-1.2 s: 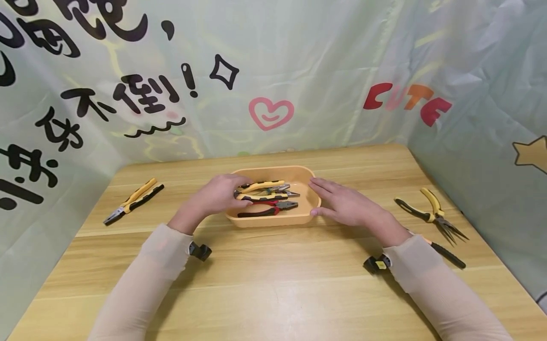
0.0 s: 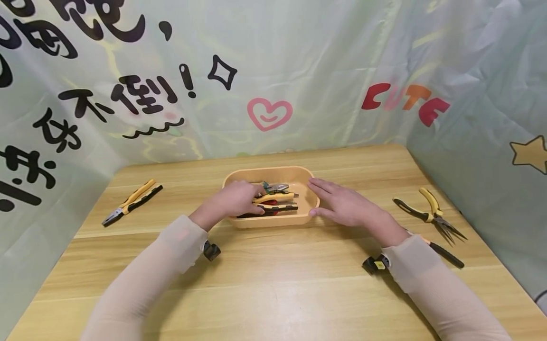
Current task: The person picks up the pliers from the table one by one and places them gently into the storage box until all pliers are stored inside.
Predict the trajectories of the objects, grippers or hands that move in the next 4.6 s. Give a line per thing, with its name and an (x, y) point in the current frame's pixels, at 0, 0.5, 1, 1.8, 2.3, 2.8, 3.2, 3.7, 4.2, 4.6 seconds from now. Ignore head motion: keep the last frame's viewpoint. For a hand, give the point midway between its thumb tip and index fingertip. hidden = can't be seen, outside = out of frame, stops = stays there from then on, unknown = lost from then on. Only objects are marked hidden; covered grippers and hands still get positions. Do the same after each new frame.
left hand: (270, 204) (269, 208) (266, 210) (264, 198) (252, 190) (240, 185) (224, 182) (215, 181) (202, 182) (196, 185)

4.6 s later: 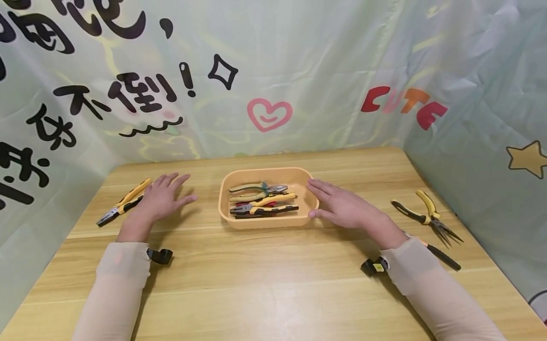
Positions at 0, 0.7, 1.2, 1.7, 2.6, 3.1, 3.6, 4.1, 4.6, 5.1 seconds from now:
left hand: (194, 185) (171, 184) (156, 187) (146, 191) (138, 199) (139, 200) (140, 200) (139, 203) (140, 204) (142, 200)

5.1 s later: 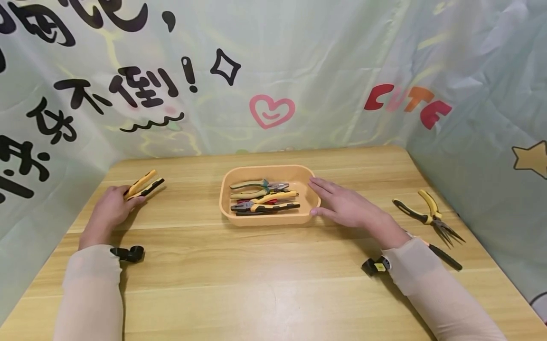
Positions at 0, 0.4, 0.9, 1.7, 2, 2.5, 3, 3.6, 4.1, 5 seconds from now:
yellow and black combination pliers: (134, 191) (137, 187) (141, 185) (148, 183) (151, 182) (156, 180) (162, 179) (172, 179) (177, 179) (188, 181)
left hand: (143, 196) (143, 191) (147, 185) (155, 185) (157, 183) (162, 181) (170, 180) (178, 179) (184, 180) (195, 181)

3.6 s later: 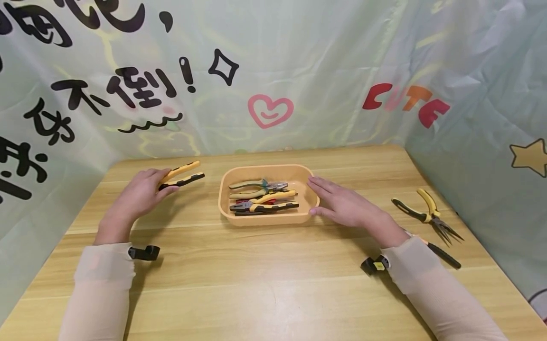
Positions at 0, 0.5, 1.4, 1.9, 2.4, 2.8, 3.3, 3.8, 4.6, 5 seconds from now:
yellow and black combination pliers: (170, 180) (175, 179) (187, 182) (193, 180) (206, 178) (220, 179) (234, 178) (245, 177) (260, 182) (264, 183)
left hand: (176, 180) (183, 181) (194, 182) (201, 181) (214, 178) (229, 179) (244, 178) (254, 178) (269, 183) (273, 185)

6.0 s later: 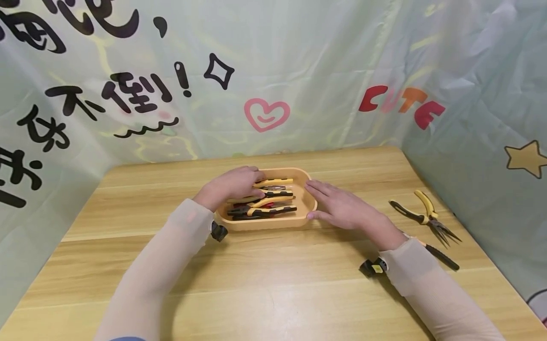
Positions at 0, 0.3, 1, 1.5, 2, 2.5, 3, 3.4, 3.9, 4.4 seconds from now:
left hand: (271, 188) (270, 187) (261, 181) (251, 186) (242, 191) (238, 196) (234, 200) (232, 199) unknown

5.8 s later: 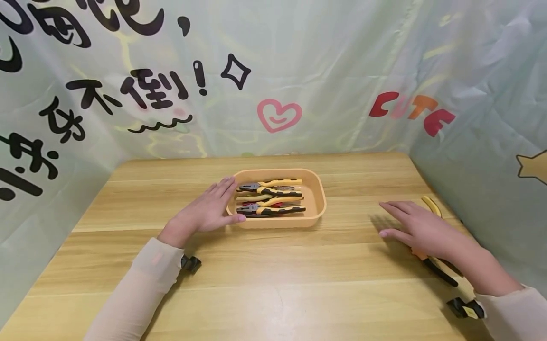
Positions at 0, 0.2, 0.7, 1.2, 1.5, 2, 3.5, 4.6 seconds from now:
orange and black pliers: (425, 259) (425, 259) (425, 259) (425, 259) (425, 259) (422, 254) (417, 243) (402, 229)
right hand: (387, 219) (394, 224) (406, 237) (417, 247) (419, 252) (418, 251) (418, 246) (401, 229)

